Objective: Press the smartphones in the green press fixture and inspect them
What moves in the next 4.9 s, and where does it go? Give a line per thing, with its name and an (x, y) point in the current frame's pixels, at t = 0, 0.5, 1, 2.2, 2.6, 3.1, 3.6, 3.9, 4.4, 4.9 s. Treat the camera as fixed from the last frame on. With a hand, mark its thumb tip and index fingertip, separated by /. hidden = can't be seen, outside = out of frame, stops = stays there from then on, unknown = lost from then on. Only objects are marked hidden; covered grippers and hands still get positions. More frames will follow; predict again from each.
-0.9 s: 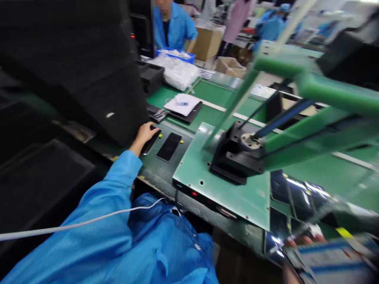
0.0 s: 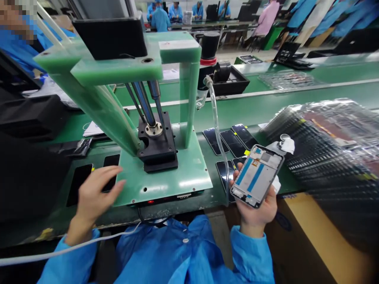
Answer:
smartphone with blue-striped back and yellow tab: (257, 175) (258, 188) (246, 189) (247, 190) (244, 187) (242, 186) (244, 187) (247, 190) (237, 204) (213, 196)
left hand: (121, 179)/(123, 167) (157, 194)/(158, 168) (156, 194)/(160, 170) (157, 193)/(158, 171) stops
right hand: (269, 181)/(254, 166) (279, 194)/(251, 170) (269, 194)/(237, 168) (268, 196)/(238, 171) (266, 195)/(236, 170) (261, 188)/(232, 169) (261, 188)/(232, 170) (266, 192)/(234, 174) (239, 204)/(229, 183) (212, 199)/(225, 175)

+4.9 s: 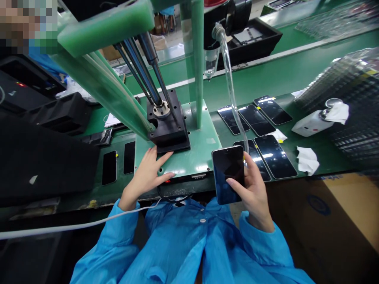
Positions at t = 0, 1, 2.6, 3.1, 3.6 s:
smartphone with blue-striped back and yellow tab: hidden hidden hidden (135, 201) (93, 186)
smartphone with blue-striped back and yellow tab: (229, 174) (233, 179) (236, 177) (186, 150) hidden
right hand: (228, 177)/(244, 152) (233, 174)/(238, 153) (237, 177)/(234, 169) (180, 147)/(189, 135) unknown

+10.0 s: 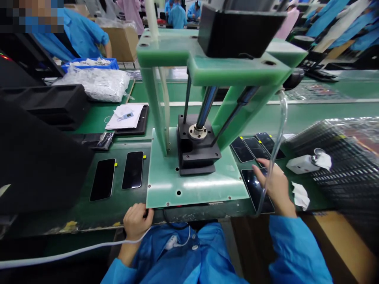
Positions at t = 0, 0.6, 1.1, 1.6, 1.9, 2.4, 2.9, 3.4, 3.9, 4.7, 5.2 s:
smartphone with blue-striped back and yellow tab: (242, 149) (234, 146) (255, 164) (292, 198) (305, 207) (293, 211) (279, 210) (264, 210) (276, 196) (274, 201) (290, 205)
left hand: (149, 204)/(146, 216) (148, 204)/(147, 216) (148, 204)/(146, 216) (146, 201)/(146, 206) (183, 189)/(183, 188) (186, 189)/(186, 176) (186, 191)/(188, 175) (193, 193)/(194, 174) (194, 194)/(195, 174) (190, 190)/(193, 174) (190, 190)/(191, 174)
right hand: (254, 164)/(256, 160) (227, 150)/(233, 143) unknown

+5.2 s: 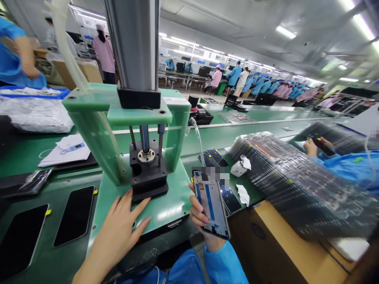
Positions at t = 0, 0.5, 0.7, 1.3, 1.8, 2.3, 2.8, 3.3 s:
smartphone with blue-striped back and yellow tab: (211, 203) (205, 196) (204, 196) (203, 197) (201, 190) stops
right hand: (203, 195)/(191, 187) (199, 190)/(188, 183) (199, 190)/(190, 184) (199, 189)/(187, 181) (201, 192)/(191, 179) (203, 193)/(192, 179) (202, 193)/(196, 184) (203, 194)/(197, 183)

